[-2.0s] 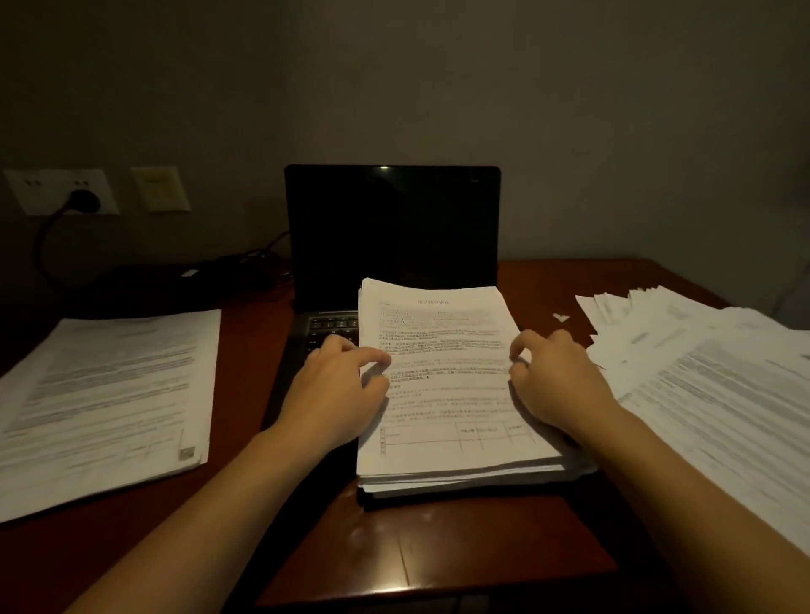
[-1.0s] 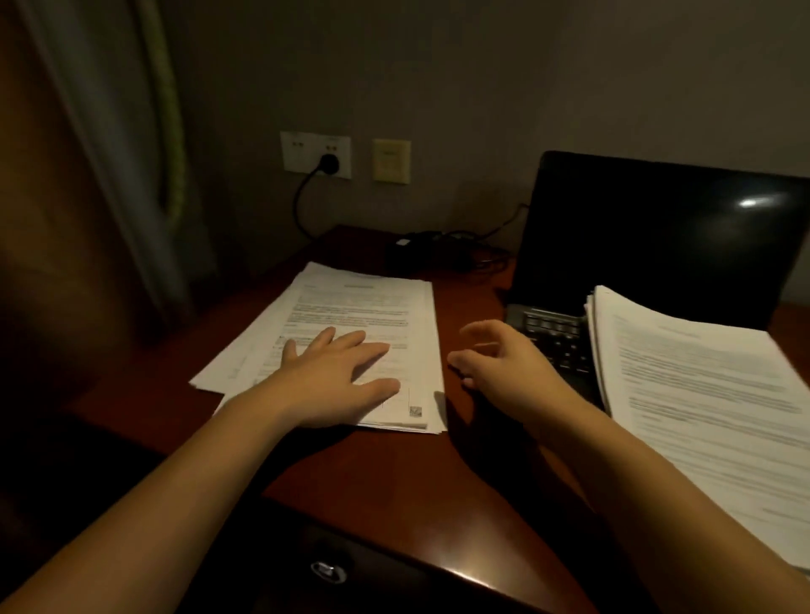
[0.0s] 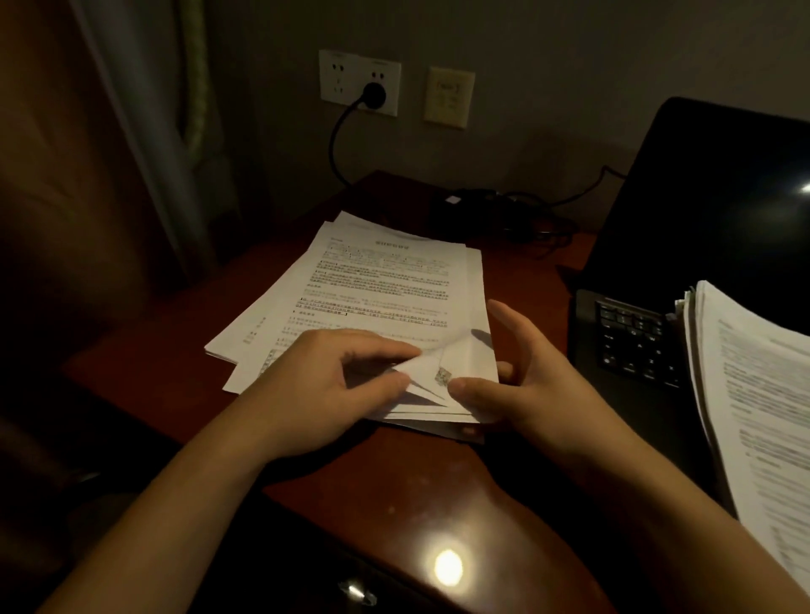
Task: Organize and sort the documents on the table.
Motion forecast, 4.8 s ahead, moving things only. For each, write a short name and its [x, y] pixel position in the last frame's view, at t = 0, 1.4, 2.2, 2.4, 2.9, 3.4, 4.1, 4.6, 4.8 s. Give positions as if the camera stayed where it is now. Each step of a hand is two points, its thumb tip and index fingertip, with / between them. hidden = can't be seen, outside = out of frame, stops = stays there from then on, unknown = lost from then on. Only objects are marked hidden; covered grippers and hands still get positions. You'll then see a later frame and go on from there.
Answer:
bundle of printed documents: [380, 317] [390, 322] [391, 323] [394, 326] [390, 322] [390, 326] [397, 328] stops
left hand: [402, 372]/[422, 343] [387, 337]/[374, 339] [395, 346]/[381, 366] [397, 354]/[381, 362] [418, 399]/[438, 346] [392, 346]/[387, 351] [399, 363]/[400, 368] [392, 349]/[404, 304] [419, 388]/[438, 338]
right hand: [448, 391]/[490, 291] [448, 391]/[486, 295] [454, 390]/[492, 293] [457, 389]/[493, 292] [444, 368]/[517, 281] [465, 375]/[519, 285] [506, 342]/[552, 283] [467, 369]/[522, 287] [479, 348]/[532, 272]

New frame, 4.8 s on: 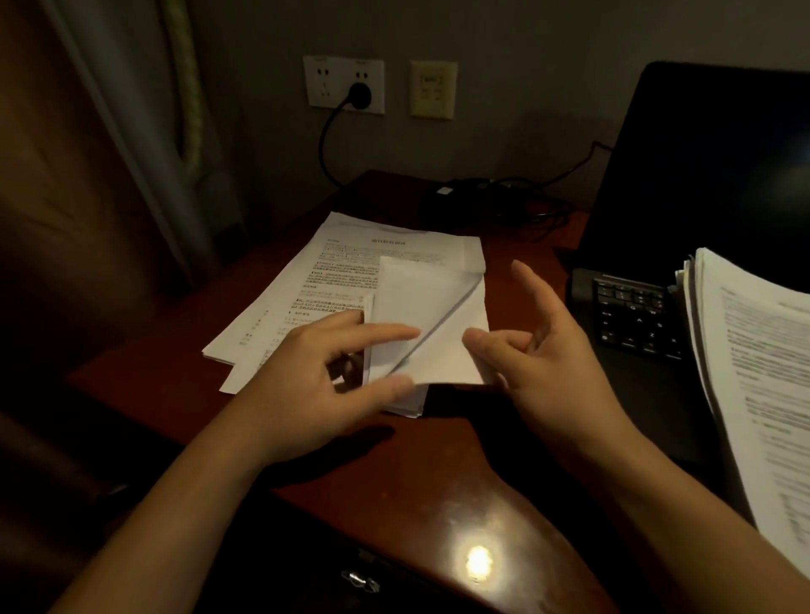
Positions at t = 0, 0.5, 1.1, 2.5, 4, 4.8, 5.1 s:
bundle of printed documents: [382, 314] [364, 313] [380, 318] [396, 317] stops
left hand: [405, 374]/[421, 324] [358, 326]/[389, 301] [404, 360]/[430, 346] [419, 393]/[431, 330] [419, 407]/[427, 347] [404, 348]/[406, 356] [392, 347]/[405, 269]
right hand: [464, 331]/[515, 252] [438, 344]/[487, 272] [471, 358]/[522, 264] [448, 346]/[507, 268] [447, 347]/[501, 267] [461, 349]/[501, 263] [457, 342]/[500, 266]

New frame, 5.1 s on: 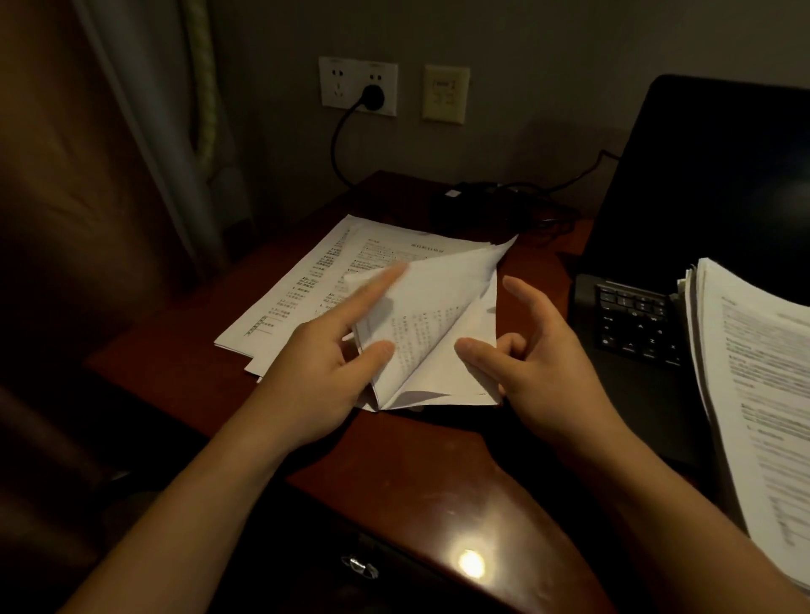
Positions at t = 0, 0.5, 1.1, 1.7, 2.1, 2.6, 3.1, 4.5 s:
bundle of printed documents: [402, 317] [404, 313] [437, 333] [465, 326] [473, 226] [474, 192] [500, 215] outside
left hand: [398, 343]/[415, 267] [387, 323]/[392, 329] [484, 437]/[491, 417] [406, 300]/[411, 257] [371, 194]/[356, 135] [382, 198]/[390, 184] [411, 224]/[423, 209] [762, 381]/[719, 315]
right hand: [462, 340]/[506, 268] [476, 338]/[528, 266] [531, 301]/[564, 273] [543, 321]/[631, 229] [570, 235]/[663, 143] [529, 237]/[554, 190] [578, 257]/[589, 212] outside

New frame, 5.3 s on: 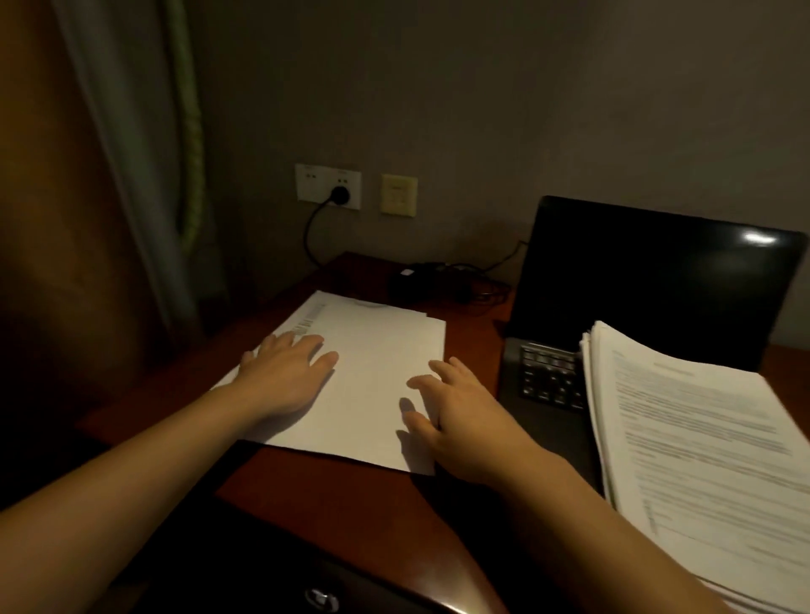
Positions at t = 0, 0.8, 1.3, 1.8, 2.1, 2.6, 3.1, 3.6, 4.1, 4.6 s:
blank white paper: [361, 380] [381, 389] [378, 388] [407, 400] [318, 512] [318, 512] [318, 512] [318, 512] [302, 345] [278, 208]
thin set of printed sheets: [300, 323] [305, 364] [302, 361] [255, 269] [337, 263] [405, 383] [393, 414] [388, 417] [404, 355] [406, 304]
left hand: [330, 352]/[320, 333] [334, 374]/[280, 348] [309, 361]/[289, 357] [247, 260]/[259, 258] [285, 254]/[311, 250] [343, 351]/[347, 354] [327, 390]/[306, 402] [312, 331]/[304, 335] [329, 338]/[339, 333] [328, 256]/[344, 273]
right hand: [401, 404]/[404, 369] [400, 390]/[410, 348] [408, 432]/[425, 414] [424, 380]/[442, 344] [465, 327]/[443, 341] [438, 375]/[490, 325] [447, 388]/[477, 317] [437, 402]/[465, 323] [449, 350]/[499, 327] [471, 295]/[465, 290]

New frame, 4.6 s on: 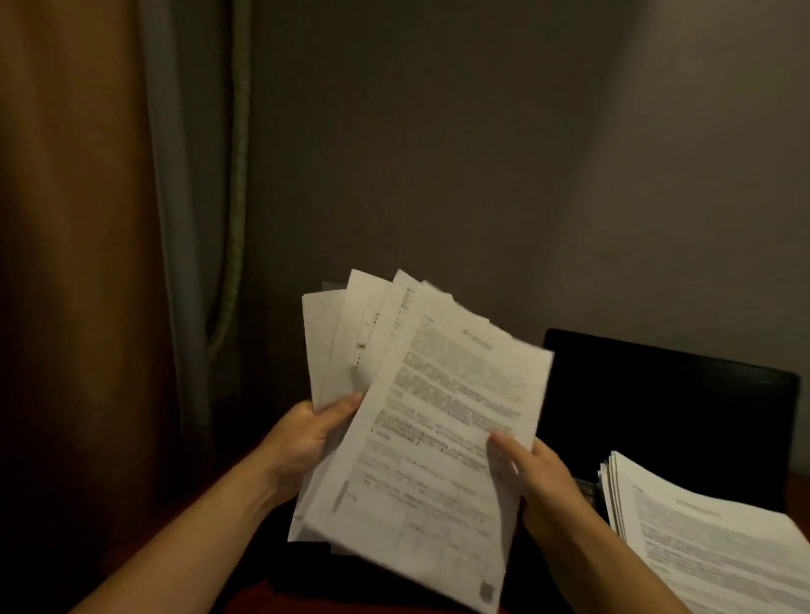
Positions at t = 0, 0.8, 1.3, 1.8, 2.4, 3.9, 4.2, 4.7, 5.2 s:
thick stack of printed documents: [709, 551] [709, 551] [709, 551] [709, 551] [709, 551] outside outside [611, 522] [426, 379]
blank white paper: [324, 354] [457, 280] hidden hidden hidden hidden hidden hidden hidden
thin set of printed sheets: [430, 437] [437, 397] [436, 401] [476, 433] [763, 598] hidden hidden hidden hidden
left hand: [364, 396]/[375, 408] [372, 388]/[369, 381] [362, 390]/[367, 393] [412, 396]/[423, 398] [656, 525]/[625, 463] [679, 595]/[684, 577] [653, 561]/[621, 492] [521, 462]/[522, 454] [359, 377]/[364, 367]
right hand: [492, 429]/[486, 424] [486, 396]/[500, 379] [486, 412]/[504, 401] [530, 425]/[522, 418] outside outside outside [692, 552]/[673, 505] [471, 411]/[479, 383]

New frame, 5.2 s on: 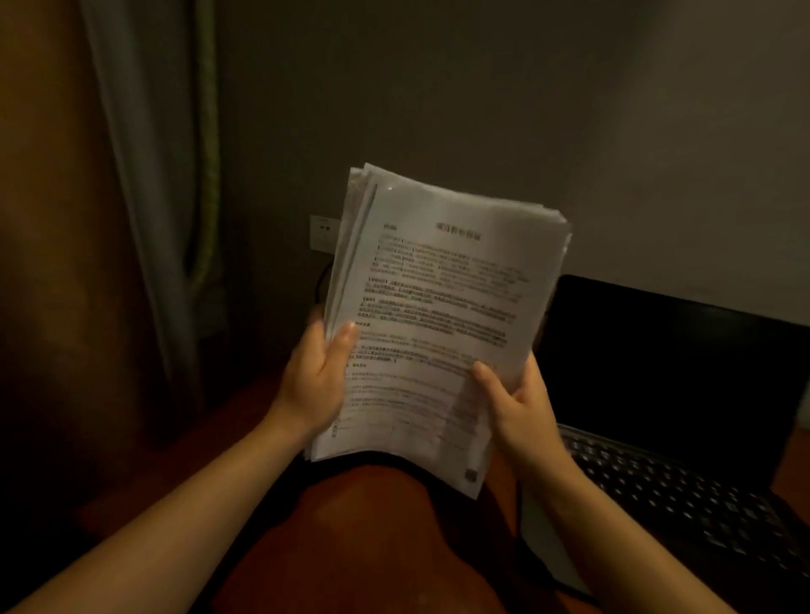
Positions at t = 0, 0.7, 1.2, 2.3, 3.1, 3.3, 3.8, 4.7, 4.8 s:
thick stack of printed documents: [430, 329] [408, 326] [410, 327] [391, 340] [388, 365] [389, 366] [385, 365] stops
left hand: [353, 324]/[359, 313] [346, 282]/[336, 267] [347, 313]/[348, 306] [334, 299]/[330, 283] [320, 389]/[308, 368] [314, 415]/[308, 381] [303, 327]/[298, 316] [280, 263]/[296, 279] [280, 261]/[296, 279]
right hand: [477, 364]/[487, 334] [496, 265]/[485, 250] [464, 303]/[472, 292] [419, 315]/[424, 299] [454, 390]/[464, 368] [457, 391]/[473, 364] [468, 349]/[485, 326] [507, 294]/[482, 303] [512, 296]/[483, 298]

